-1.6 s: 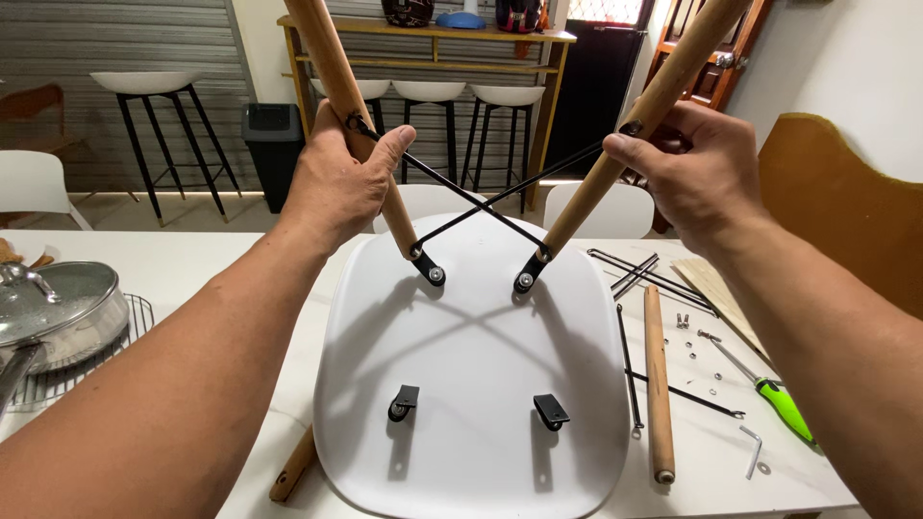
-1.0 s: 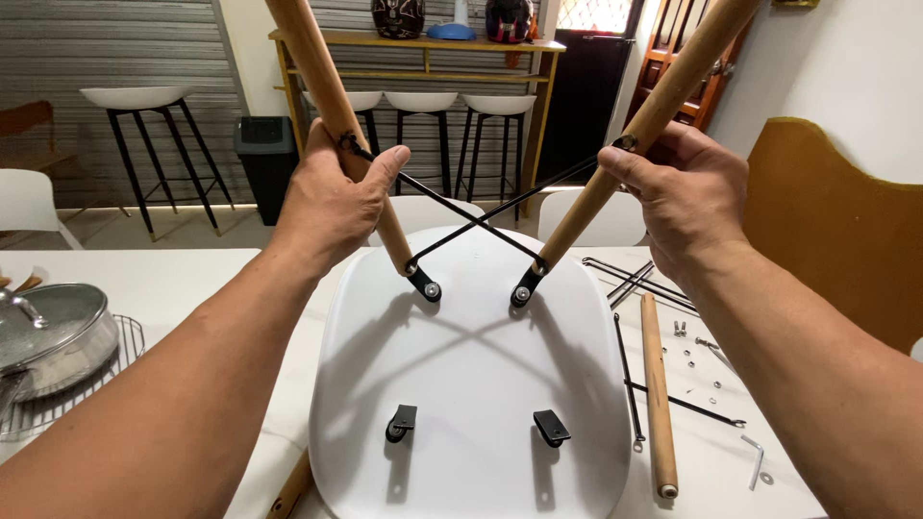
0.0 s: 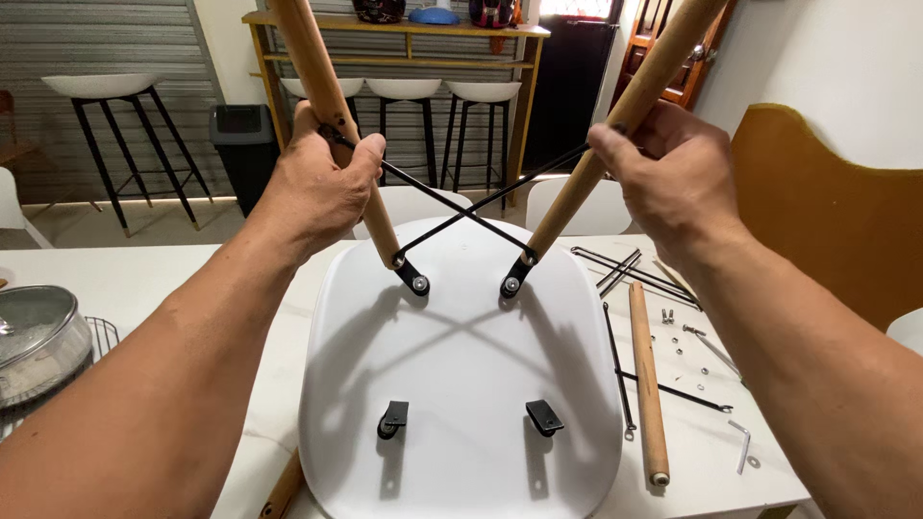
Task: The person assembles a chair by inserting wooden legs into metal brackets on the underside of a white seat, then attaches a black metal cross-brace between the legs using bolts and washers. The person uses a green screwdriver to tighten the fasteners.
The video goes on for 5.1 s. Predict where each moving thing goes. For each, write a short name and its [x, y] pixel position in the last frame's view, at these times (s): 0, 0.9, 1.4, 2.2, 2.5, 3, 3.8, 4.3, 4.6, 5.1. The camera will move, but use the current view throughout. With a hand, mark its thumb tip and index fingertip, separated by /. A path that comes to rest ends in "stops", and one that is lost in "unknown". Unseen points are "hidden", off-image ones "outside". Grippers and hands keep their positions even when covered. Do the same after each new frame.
white chair seat: [461, 375] [464, 374] [465, 367] [493, 370] [480, 376] [487, 371] [487, 372] [442, 357] [412, 353] [423, 348]
wooden chair leg: [335, 115] [335, 116] [337, 115] [343, 138] [325, 173] [330, 179] [325, 140] [301, 111] [310, 106] [322, 106]
black metal cross-brace: [467, 212] [468, 211] [468, 208] [470, 214] [433, 222] [428, 223] [461, 216] [451, 205] [435, 205] [447, 205]
long silver bolt: [692, 330] hidden hidden hidden hidden [704, 322] [711, 327] [366, 96] [258, 83] hidden
left hand: [380, 138]/[351, 131] [390, 150]/[347, 127] [398, 144]/[360, 140] [387, 148]/[356, 139] [351, 153]/[330, 139] [346, 154]/[332, 144] [363, 148]/[351, 147] [352, 136]/[342, 150] [353, 132]/[337, 126] [361, 132]/[295, 98]
right hand: [610, 128]/[604, 128] [589, 137]/[621, 99] [586, 132]/[606, 118] [710, 342]/[708, 328] [696, 339]/[696, 320] [687, 336]/[682, 330] [683, 328]/[690, 317] [450, 86]/[460, 69] [343, 82]/[346, 74] [308, 100]/[312, 102]

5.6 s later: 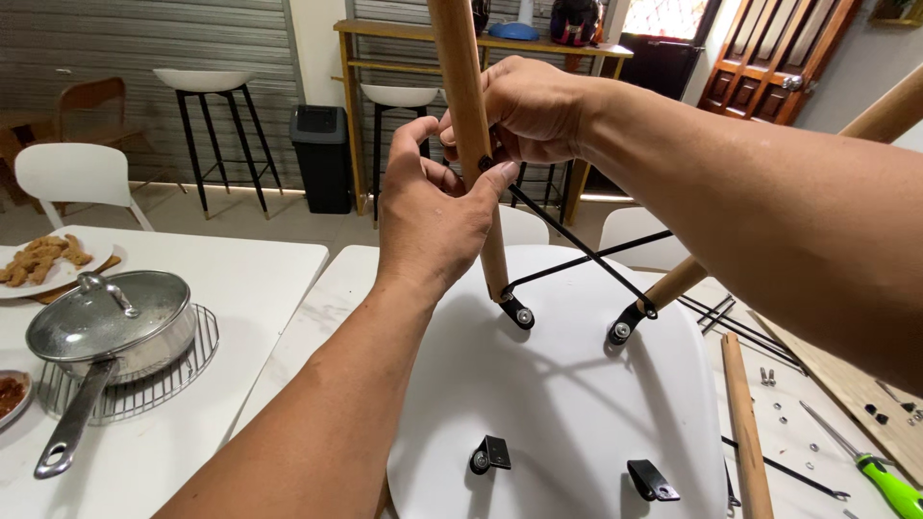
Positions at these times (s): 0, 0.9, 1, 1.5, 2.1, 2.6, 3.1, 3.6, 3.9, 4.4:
white chair seat: [555, 401] [549, 404] [550, 402] [546, 393] [537, 410] [549, 403] [559, 406] [592, 426] [602, 432] [601, 431]
wooden chair leg: [472, 141] [463, 141] [461, 138] [444, 143] [454, 142] [446, 148] [444, 144] [453, 154] stops
black metal cross-brace: [594, 255] [584, 254] [586, 253] [577, 249] [574, 253] [579, 252] stops
long silver bolt: hidden [478, 162] [477, 160] [464, 164] [472, 166] [464, 167] [460, 167] [459, 161] stops
left hand: [511, 171]/[433, 125] [504, 166]/[461, 145] [500, 164]/[465, 158] [490, 168]/[460, 169] [493, 168]/[472, 170] [484, 172]/[461, 167] stops
right hand: [449, 128]/[448, 131] [495, 106]/[457, 150] [493, 107]/[460, 146] [497, 168]/[481, 165] [547, 259]/[543, 226] [730, 274]/[750, 260] [720, 428]/[731, 413] [711, 439]/[702, 424] [706, 435]/[693, 425] [720, 438]/[716, 423]

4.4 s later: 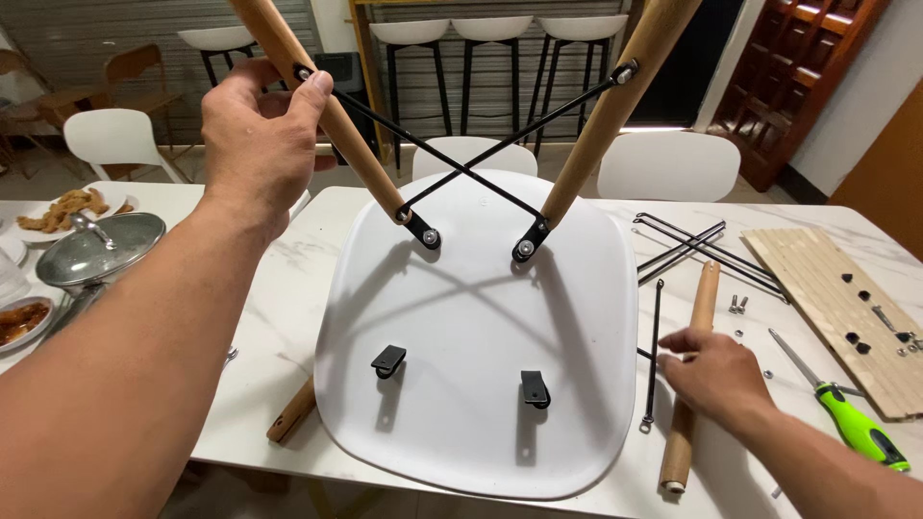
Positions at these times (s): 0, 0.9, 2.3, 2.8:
white chair seat: [476, 337] [441, 327] [428, 330] [431, 332]
wooden chair leg: [632, 72] [648, 72] [660, 73] [663, 77]
right hand: [661, 362]/[664, 349] [532, 244]/[550, 213] [537, 249]/[554, 212] [559, 209]/[581, 177]

